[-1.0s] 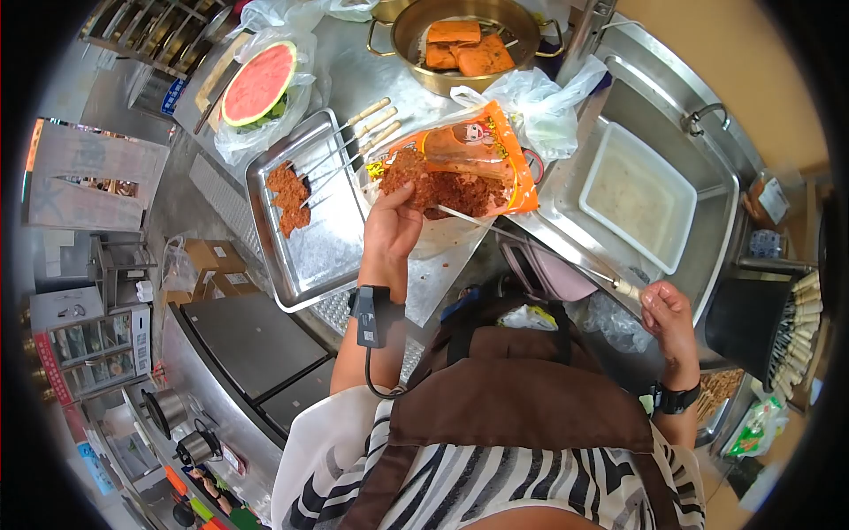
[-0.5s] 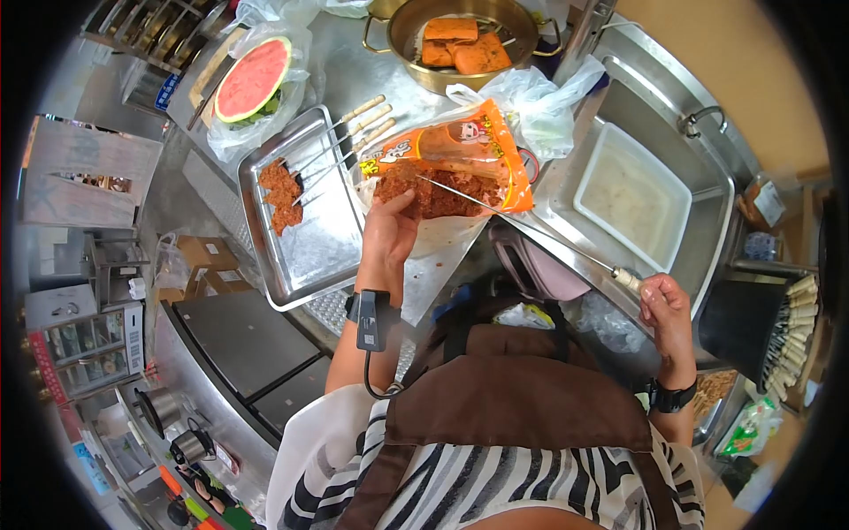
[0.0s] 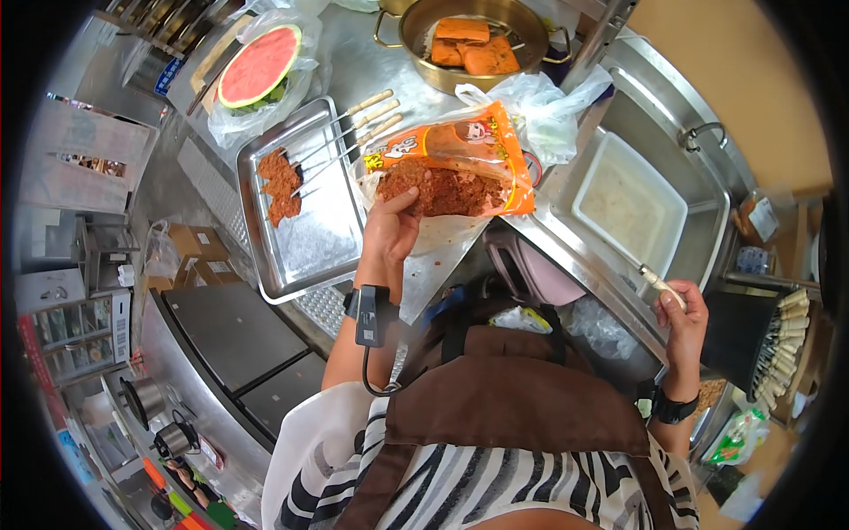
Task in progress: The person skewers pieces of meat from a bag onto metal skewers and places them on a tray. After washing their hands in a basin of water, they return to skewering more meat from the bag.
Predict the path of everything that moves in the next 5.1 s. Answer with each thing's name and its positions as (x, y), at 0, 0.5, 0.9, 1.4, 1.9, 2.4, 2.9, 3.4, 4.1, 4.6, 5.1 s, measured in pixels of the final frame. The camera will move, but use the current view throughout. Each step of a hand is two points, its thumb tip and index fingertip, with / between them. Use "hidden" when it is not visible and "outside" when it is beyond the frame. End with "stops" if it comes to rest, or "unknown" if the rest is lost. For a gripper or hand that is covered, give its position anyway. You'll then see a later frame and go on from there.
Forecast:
metal skewer with wooden handle: (584, 220) (551, 251) (548, 254) (553, 253) (555, 254) (543, 259) (524, 258) (518, 255) (524, 257) stops
left hand: (414, 190)/(404, 169) (403, 195)/(396, 173) (398, 196)/(393, 173) (403, 195)/(395, 169) (406, 192)/(401, 166) (410, 193)/(401, 170) (397, 180)/(398, 165) (405, 180)/(404, 163) (408, 184)/(407, 164) (414, 193)/(408, 169) (398, 180)/(407, 163)
right hand: (666, 291)/(667, 288) (654, 309)/(657, 304) (648, 311)/(651, 306) (653, 314)/(656, 308) (657, 316)/(661, 309) (630, 324)/(634, 316) (600, 328)/(599, 320) (588, 325)/(586, 317) stops

